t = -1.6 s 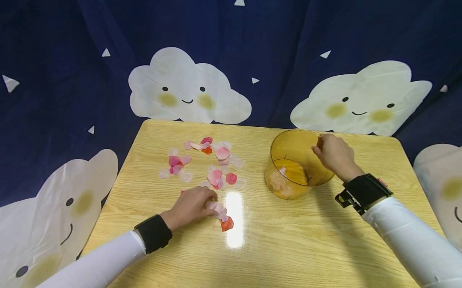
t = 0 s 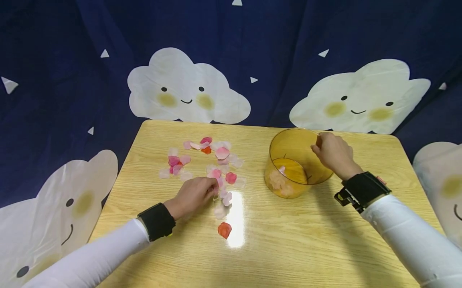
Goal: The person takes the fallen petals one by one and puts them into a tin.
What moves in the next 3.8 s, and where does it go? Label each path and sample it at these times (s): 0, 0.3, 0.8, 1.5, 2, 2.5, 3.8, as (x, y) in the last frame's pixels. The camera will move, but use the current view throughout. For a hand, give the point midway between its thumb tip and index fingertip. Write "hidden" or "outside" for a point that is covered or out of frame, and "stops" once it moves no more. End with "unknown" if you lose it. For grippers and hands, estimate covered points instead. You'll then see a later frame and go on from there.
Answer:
pale pink petal cluster: (225, 196) (229, 190) (237, 184) (248, 172) (256, 166) (262, 162) (298, 158)
left hand: (219, 192) (221, 185) (230, 176) (240, 168) (246, 161) (251, 155) (286, 151)

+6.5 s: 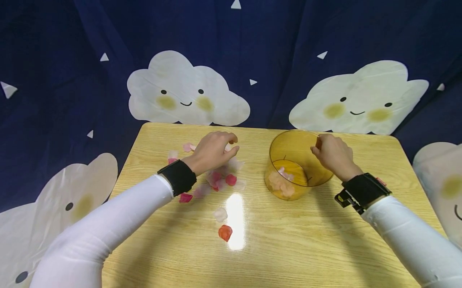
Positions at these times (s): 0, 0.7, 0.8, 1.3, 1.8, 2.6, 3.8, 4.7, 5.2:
pink and white petal: (223, 154) (223, 154) (223, 154) (224, 157) hidden hidden hidden (273, 128) (287, 142)
left hand: (239, 145) (228, 152) (227, 153) (227, 159) (225, 161) (219, 151) (236, 136) (268, 128) (286, 142)

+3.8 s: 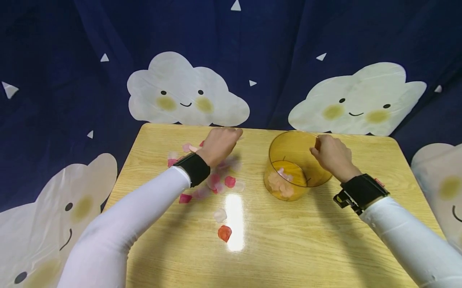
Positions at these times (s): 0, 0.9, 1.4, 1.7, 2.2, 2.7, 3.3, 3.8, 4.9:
pink and white petal: hidden (272, 128) (286, 142) (290, 152) hidden hidden hidden hidden hidden
left hand: (235, 137) (268, 129) (285, 143) (287, 154) (289, 164) (291, 168) (270, 147) (246, 147) (212, 173)

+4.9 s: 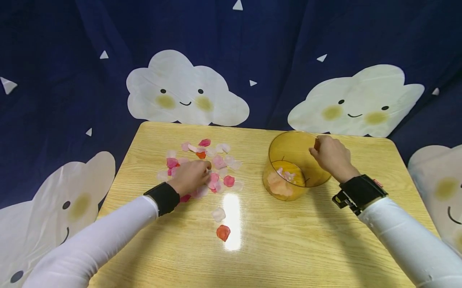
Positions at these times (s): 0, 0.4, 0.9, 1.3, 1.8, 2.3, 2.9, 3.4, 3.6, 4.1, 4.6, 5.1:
bright pink petal: (214, 178) (214, 178) (211, 178) (209, 170) (212, 162) (225, 153) (260, 149) (278, 139) (287, 139) (301, 146) (300, 158) hidden
left hand: (212, 172) (210, 181) (209, 181) (207, 173) (210, 166) (223, 159) (258, 153) (277, 143) (285, 142) (298, 150) (297, 161) (289, 156)

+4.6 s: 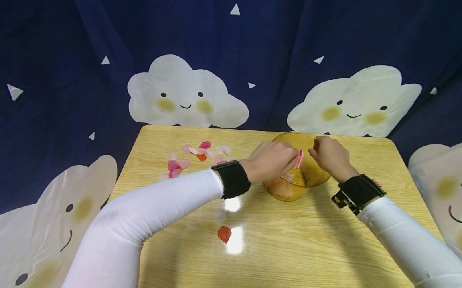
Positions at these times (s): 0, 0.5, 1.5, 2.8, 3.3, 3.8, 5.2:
whitish pink petal: (193, 150) (193, 150) hidden (199, 150) (201, 151) (201, 155) (214, 140)
left hand: (295, 161) (288, 157) (222, 141) (197, 147) (198, 152) (196, 155) (213, 143)

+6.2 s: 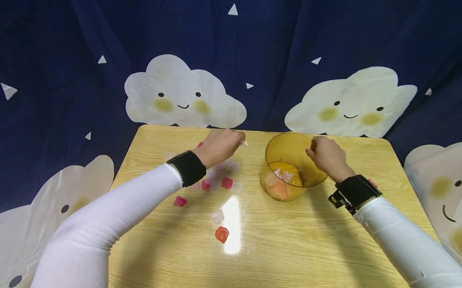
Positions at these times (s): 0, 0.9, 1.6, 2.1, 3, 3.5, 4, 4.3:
whitish pink petal: (245, 143) (282, 156) hidden hidden hidden hidden hidden hidden
left hand: (246, 143) (281, 155) (282, 158) (257, 142) (186, 145) (173, 163) (174, 168) (175, 170)

